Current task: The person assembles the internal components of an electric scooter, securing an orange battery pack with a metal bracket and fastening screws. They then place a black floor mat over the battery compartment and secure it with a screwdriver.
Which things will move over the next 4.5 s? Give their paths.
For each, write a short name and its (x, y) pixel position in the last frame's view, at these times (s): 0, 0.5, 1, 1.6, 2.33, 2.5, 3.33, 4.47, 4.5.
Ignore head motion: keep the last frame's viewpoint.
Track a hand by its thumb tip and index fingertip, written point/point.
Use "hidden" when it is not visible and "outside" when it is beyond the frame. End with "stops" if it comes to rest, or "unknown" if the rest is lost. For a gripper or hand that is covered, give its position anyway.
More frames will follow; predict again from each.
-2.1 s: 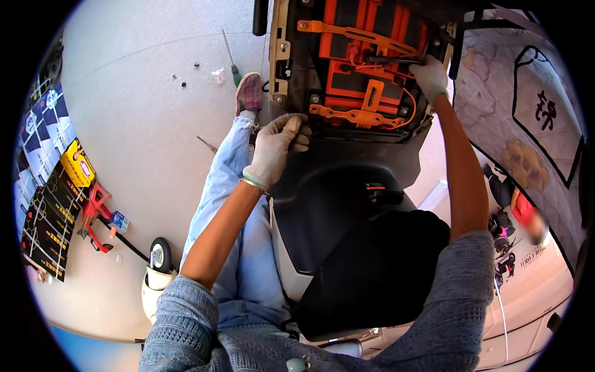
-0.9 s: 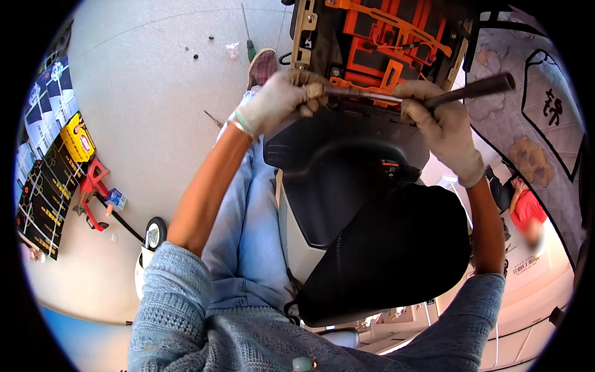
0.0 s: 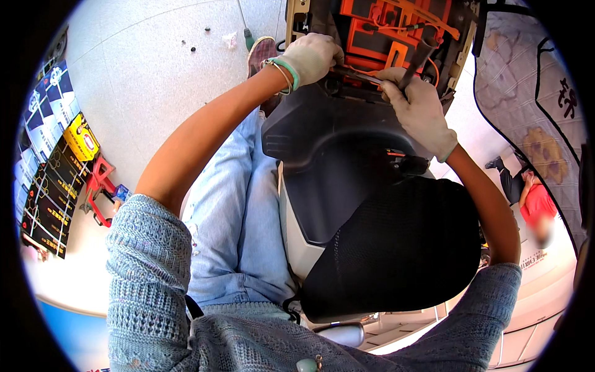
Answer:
Y-shaped metal socket wrench: (395, 86) (383, 83) (367, 97) (364, 119) (358, 113) (356, 103) (367, 115) (368, 96) (374, 91)
left hand: (331, 60)/(337, 57) (325, 57)/(340, 56) (329, 61)/(343, 64) (298, 57)/(305, 52) (356, 100)/(356, 86) (358, 95)/(361, 91) (356, 78)/(366, 82) stops
right hand: (387, 81)/(383, 79) (373, 82)/(377, 77) (366, 93)/(368, 89) (360, 109)/(362, 109) (357, 105)/(363, 103) (351, 95)/(358, 102) (365, 109)/(372, 101) (356, 98)/(377, 98) (356, 93)/(370, 99)

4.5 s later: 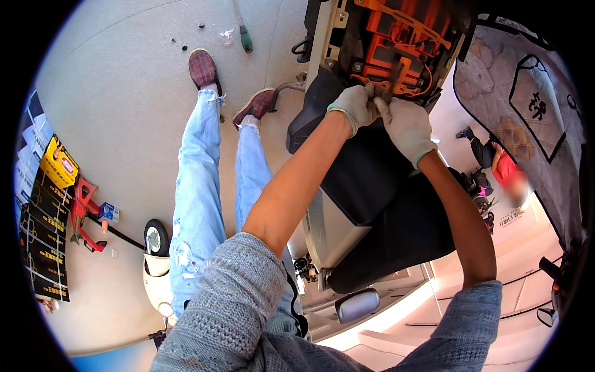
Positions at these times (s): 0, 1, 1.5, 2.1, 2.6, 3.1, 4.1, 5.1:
Y-shaped metal socket wrench: (386, 96) (387, 96) (377, 107) (379, 95) (379, 103) (383, 106) (403, 104) (444, 115)
left hand: (366, 85)/(373, 84) (371, 87)/(381, 91) (360, 107)/(362, 103) (363, 90)/(369, 92) (361, 80)/(370, 85) (384, 153)/(370, 106) (449, 42)/(431, 31) (383, 105)/(378, 103)
right hand: (377, 101)/(385, 103) (378, 103)/(395, 109) (375, 112)/(392, 114) (374, 101)/(388, 115) (390, 106)/(394, 105) (383, 101)/(382, 98) (392, 87)/(384, 93) (435, 110)/(436, 112)

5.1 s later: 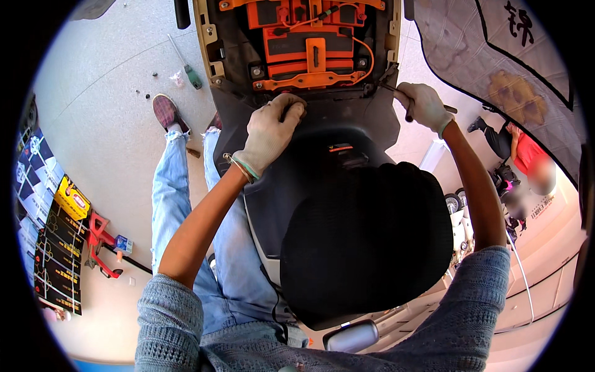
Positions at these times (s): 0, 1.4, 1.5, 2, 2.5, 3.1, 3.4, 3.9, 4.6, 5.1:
Y-shaped metal socket wrench: (412, 99) (402, 99) (399, 94) (398, 89) (402, 96) (404, 89) (402, 92) (396, 79) (404, 92) (405, 93)
left hand: (298, 105)/(299, 104) (394, 125)/(382, 113) (392, 121)/(383, 120) (405, 57)/(408, 52) (396, 116)/(384, 109) (404, 55)/(380, 58) (394, 117)/(382, 108) (418, 61)/(396, 48) (395, 114)/(382, 113) (468, 73)/(454, 64)
right hand: (397, 94)/(401, 97) (385, 99)/(379, 94) (401, 103)/(402, 91) (382, 92)/(379, 93) (388, 88)/(383, 90) (384, 92)/(385, 91) (387, 90)/(385, 91) (382, 88)/(379, 88) (404, 97)/(401, 84) (381, 103)/(377, 94)

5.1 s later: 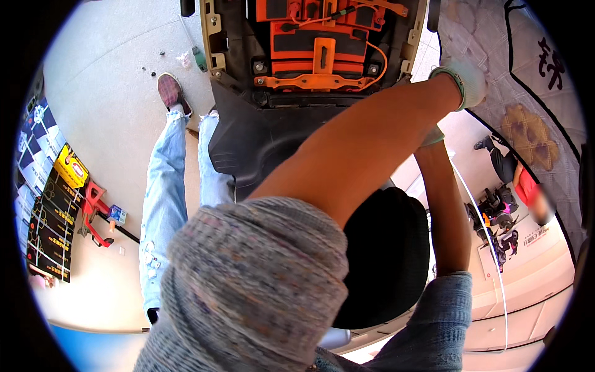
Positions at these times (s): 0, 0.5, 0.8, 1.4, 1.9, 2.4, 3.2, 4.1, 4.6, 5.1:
Y-shaped metal socket wrench: (411, 108) (412, 109) (411, 103) (410, 105) (409, 107) (407, 128) (268, 130) (154, 97) stops
left hand: (483, 98)/(469, 85) (399, 165)/(380, 155) (401, 154)/(384, 150) (405, 99)/(405, 93) (444, 104)/(427, 91) (467, 92)/(452, 84) (177, 178)/(186, 176) (84, 199)/(90, 195) (52, 177)/(59, 171) (59, 113)/(69, 112)
right hand: (386, 112)/(383, 102) (409, 99)/(402, 102) (409, 106)/(404, 93) (388, 105)/(397, 103) (391, 92)/(390, 101) (389, 107)/(389, 92) (256, 135)/(258, 121) (165, 117)/(172, 108) outside unknown

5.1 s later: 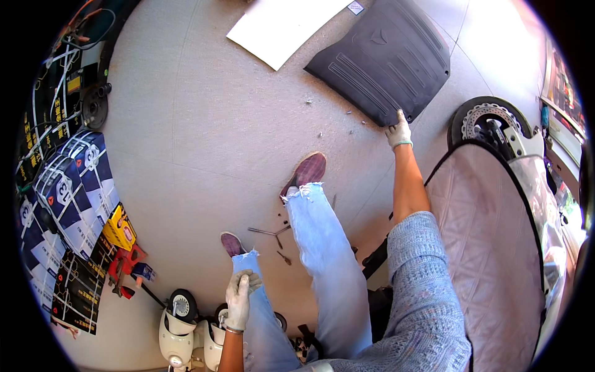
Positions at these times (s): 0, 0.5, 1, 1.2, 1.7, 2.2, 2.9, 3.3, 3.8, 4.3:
black plastic floor mat panel: (383, 61) (339, 36) (210, 351) (229, 349) (371, 369) (433, 298) (416, 265) (419, 266) (418, 261) (423, 265)
left hand: (245, 277)/(249, 272) (242, 276)/(249, 253) (184, 363)/(180, 355) outside outside (413, 306)/(409, 291) (387, 272)/(376, 259) (386, 269)/(375, 257) (406, 266)/(403, 257) (415, 255)/(433, 239)
right hand: (398, 108)/(393, 116) (405, 133)/(393, 160) outside outside/(321, 366) (429, 362)/(425, 353) (454, 299)/(456, 293) (439, 271)/(434, 267) stops

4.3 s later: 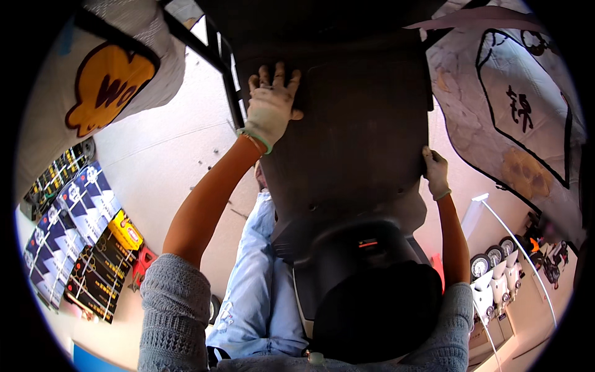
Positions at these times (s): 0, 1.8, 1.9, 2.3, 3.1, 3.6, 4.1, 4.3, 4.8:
black plastic floor mat panel: (346, 130) (349, 168) (351, 170) (348, 154) (337, 150) (340, 158) (343, 166) (335, 169) (335, 169)
left hand: (296, 112)/(294, 71) (291, 106)/(281, 75) (293, 109)/(281, 82) (268, 155)/(244, 155) (258, 156)/(239, 158) (264, 157)/(249, 158) (262, 150)/(251, 151) (250, 147)/(254, 145) (279, 141)/(246, 132)
right hand: (423, 145)/(418, 154) (326, 184)/(317, 167) (331, 180)/(323, 164) (482, 151)/(490, 130) (408, 150)/(422, 131) (322, 176)/(317, 153) (343, 170)/(334, 154) (427, 166)/(428, 147) (442, 327)/(465, 319)

